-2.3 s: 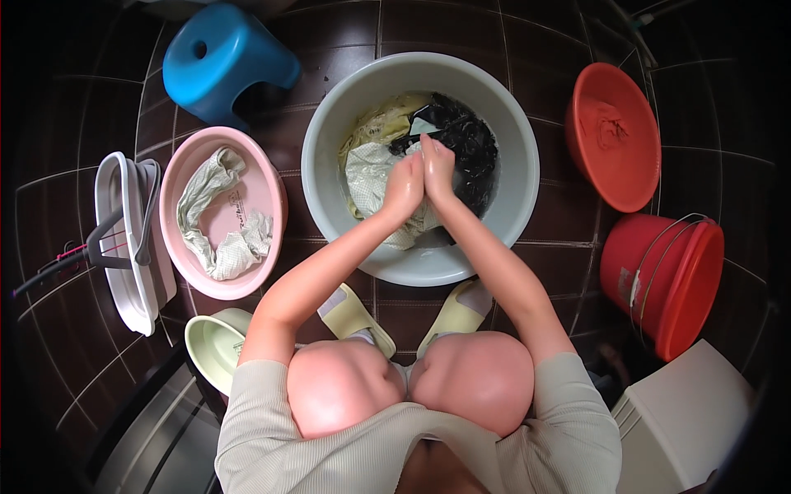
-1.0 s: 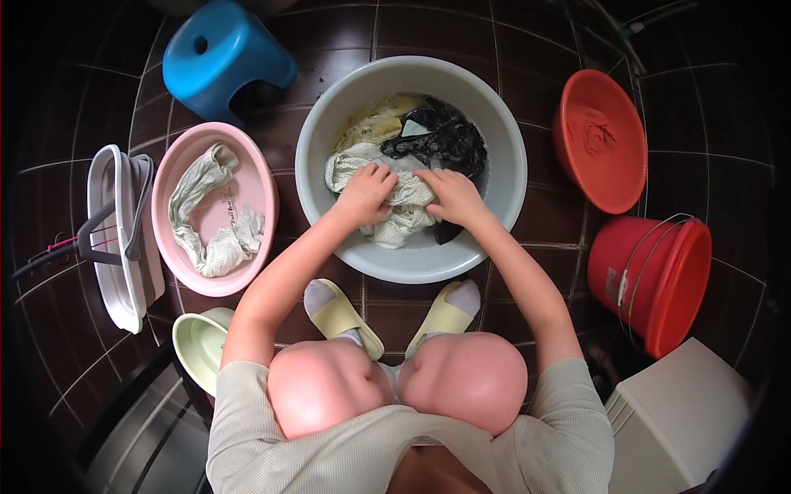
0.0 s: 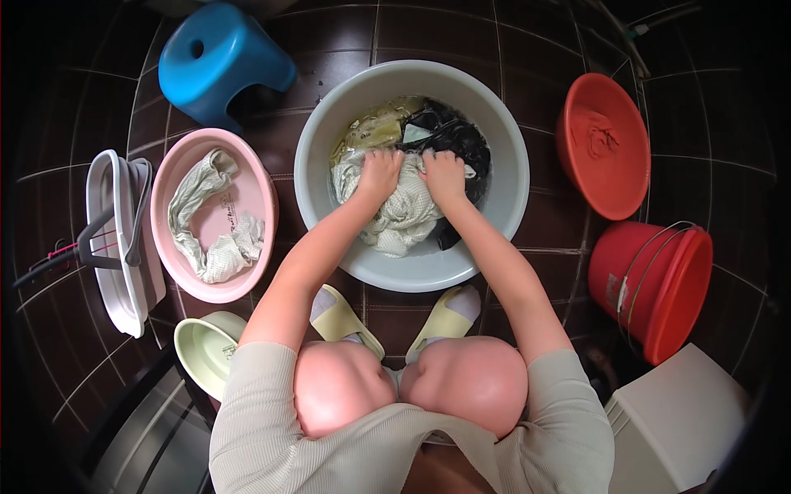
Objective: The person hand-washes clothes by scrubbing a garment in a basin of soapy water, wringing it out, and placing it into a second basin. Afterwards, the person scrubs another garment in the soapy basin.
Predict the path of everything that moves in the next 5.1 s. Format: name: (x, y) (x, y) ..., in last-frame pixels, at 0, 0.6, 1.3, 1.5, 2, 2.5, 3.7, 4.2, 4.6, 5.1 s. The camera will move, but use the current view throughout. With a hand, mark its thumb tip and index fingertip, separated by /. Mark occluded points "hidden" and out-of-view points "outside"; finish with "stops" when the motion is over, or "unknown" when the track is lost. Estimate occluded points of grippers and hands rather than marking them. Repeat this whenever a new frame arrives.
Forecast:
pale green checked garment: (398, 204) (387, 201) (405, 198) (398, 204) (403, 198) (390, 200) (413, 173) (419, 198) (407, 205) (391, 199)
left hand: (394, 169)/(390, 159) (425, 155)/(434, 168) (407, 162)/(396, 166) (405, 182)/(390, 163) (397, 164)/(388, 157) (408, 162)/(416, 170) (383, 179)/(388, 162) (404, 165)/(405, 167) (388, 172)/(390, 158) (404, 148)/(408, 160)
right hand: (418, 170)/(429, 160) (432, 139)/(431, 159) (444, 143)/(447, 153) (422, 181)/(433, 162) (435, 155)/(440, 153) (410, 167)/(414, 174) (438, 185)/(440, 168) (460, 167)/(450, 160) (420, 170)/(431, 166) (407, 155)/(412, 159)

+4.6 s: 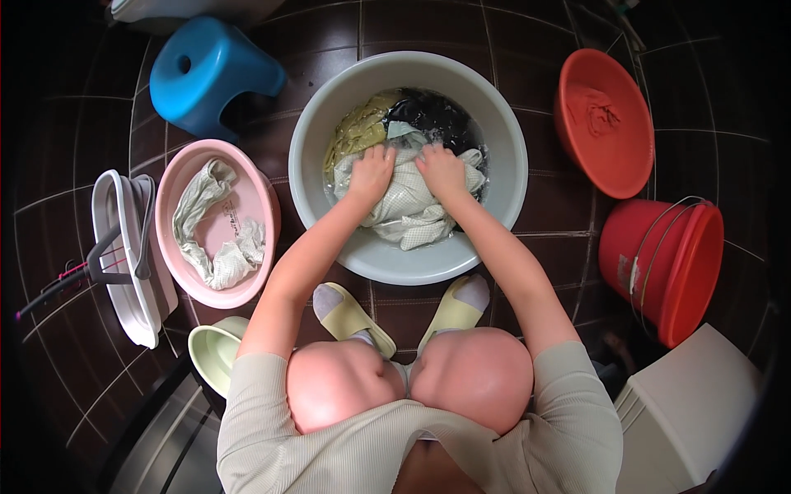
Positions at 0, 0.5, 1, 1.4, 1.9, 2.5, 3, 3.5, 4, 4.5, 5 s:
pale green checked garment: (408, 198) (389, 193) (387, 195) (420, 189) (402, 184) (411, 189) (408, 191) (404, 186) (397, 186) (403, 189) (408, 191)
left hand: (386, 166)/(387, 152) (397, 141)/(404, 152) (394, 160)/(405, 176) (393, 162)/(392, 156) (369, 141)/(367, 135) (392, 151)/(382, 143) (431, 138)/(435, 148) (379, 152)/(366, 152) (408, 191)/(421, 154) (407, 160)/(390, 151) (407, 149)/(397, 149)
right hand: (417, 161)/(429, 157) (400, 147)/(406, 151) (393, 152)/(400, 166) (453, 135)/(461, 134) (408, 148)/(427, 143) (417, 140)/(426, 133) (433, 126)/(431, 141) (443, 131)/(446, 130) (438, 188)/(440, 168) (434, 159)/(431, 158) (429, 147)/(439, 142)

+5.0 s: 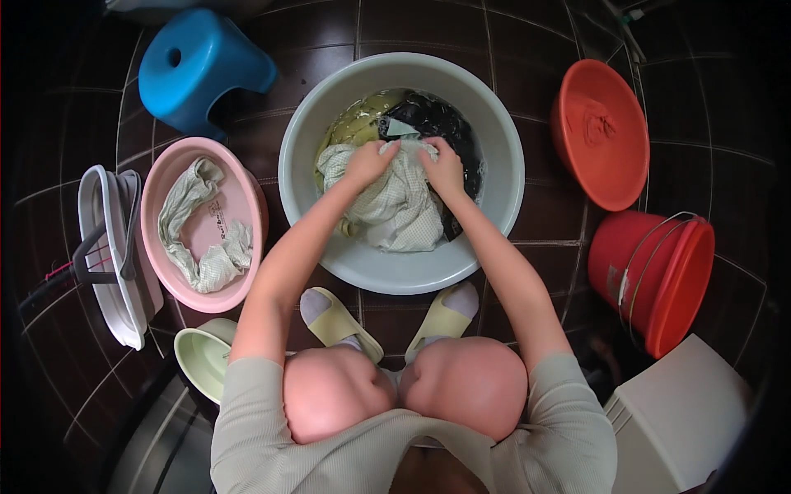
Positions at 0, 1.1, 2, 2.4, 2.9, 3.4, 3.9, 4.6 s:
pale green checked garment: (393, 195) (398, 194) (399, 180) (392, 169) (395, 187) (393, 193) (384, 181) (383, 192)
left hand: (394, 152)/(383, 151) (394, 158)/(383, 153) (347, 158)/(348, 134) (359, 186)/(363, 153) (366, 161)/(375, 160) (381, 162)/(369, 160) (370, 140)/(369, 149) (408, 157)/(406, 176)
right hand: (416, 151)/(427, 146) (436, 144)/(445, 141) (456, 153)/(459, 142) (405, 176)/(409, 160) (429, 161)/(434, 165) (403, 165)/(409, 163) (400, 144)/(408, 151) (414, 147)/(405, 168)

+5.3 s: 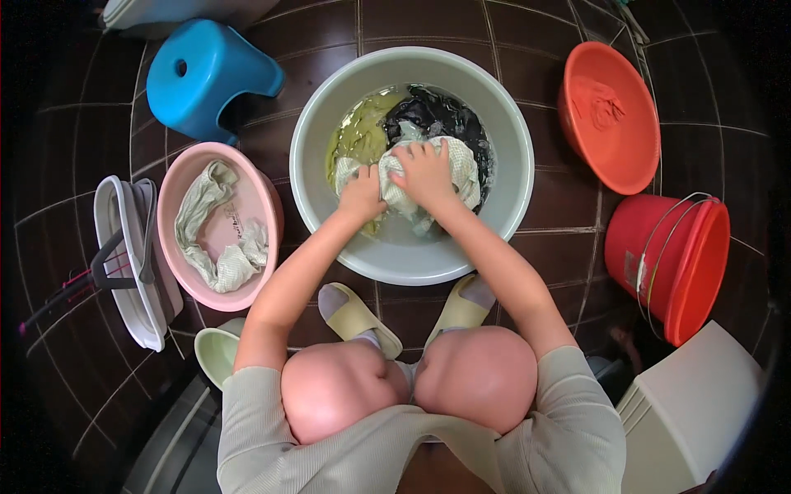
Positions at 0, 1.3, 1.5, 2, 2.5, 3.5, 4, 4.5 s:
pale green checked garment: (414, 180) (411, 188) (405, 177) (404, 177) (405, 171) (378, 178) (382, 184) (395, 193)
left hand: (384, 200)/(371, 172) (391, 157)/(392, 175) (363, 169)/(343, 153) (384, 186)/(412, 160) (370, 193)/(385, 151) (386, 155)/(389, 147) (420, 194)/(420, 182) (378, 218)/(392, 201)
right hand: (396, 169)/(402, 145) (418, 127)/(414, 131) (440, 155)/(450, 140) (457, 185)/(449, 156) (452, 158)/(458, 141) (403, 159)/(414, 163) (420, 140)/(426, 150) (465, 219)/(474, 211)

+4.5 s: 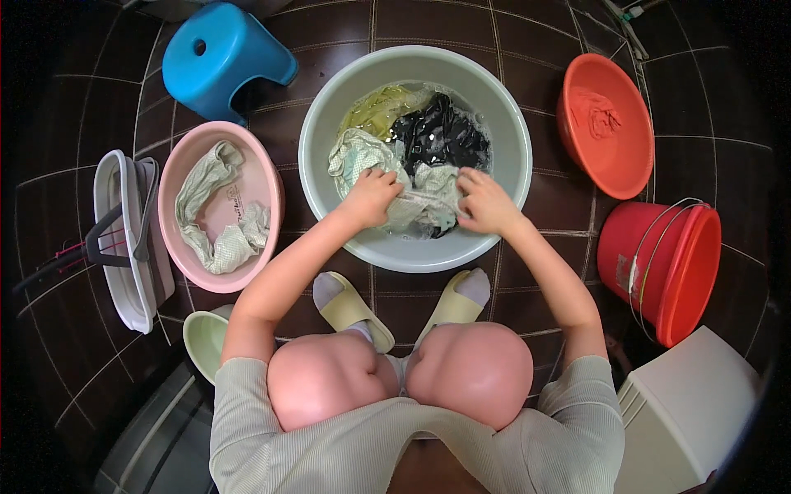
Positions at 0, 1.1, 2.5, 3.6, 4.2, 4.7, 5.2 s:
pale green checked garment: (398, 185) (424, 141) (421, 131) (438, 144) (415, 147) (426, 139) (398, 115)
left hand: (379, 209)/(394, 194) (324, 103)/(324, 100) (383, 151)/(400, 117) (383, 135)/(379, 132) (394, 152)/(399, 122) (384, 123)/(367, 124) (409, 85)/(412, 86)
right hand: (464, 214)/(473, 207) (525, 110)/(535, 119) (449, 155)/(449, 132) (471, 131)/(471, 129) (413, 157)/(418, 121) (442, 116)/(446, 112) (411, 127)/(410, 69)

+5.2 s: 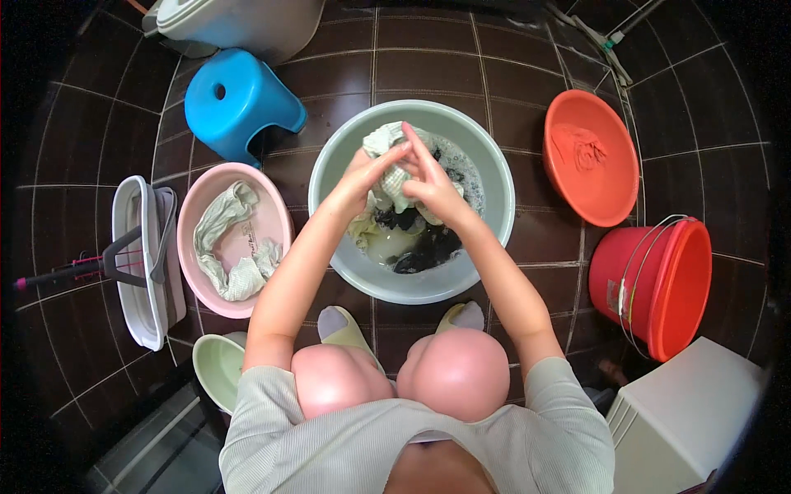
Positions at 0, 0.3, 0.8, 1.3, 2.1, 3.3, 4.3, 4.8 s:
pale green checked garment: (393, 167) (404, 163) (406, 158) (409, 218) (413, 213) (426, 214) (405, 211) (417, 215)
left hand: (401, 141)/(406, 140) (389, 130)/(395, 123) (333, 138)/(340, 123) (380, 201)/(373, 200) (391, 178)/(391, 183) (401, 182)/(412, 196) (387, 201)/(374, 171) (392, 205)/(381, 180)
right hand: (404, 177)/(403, 126) (438, 197)/(448, 145) (463, 181)/(483, 145) (438, 210)/(457, 194) (432, 191)/(438, 182) (410, 180)/(412, 193) (408, 208)/(418, 176) (396, 201)/(410, 170)

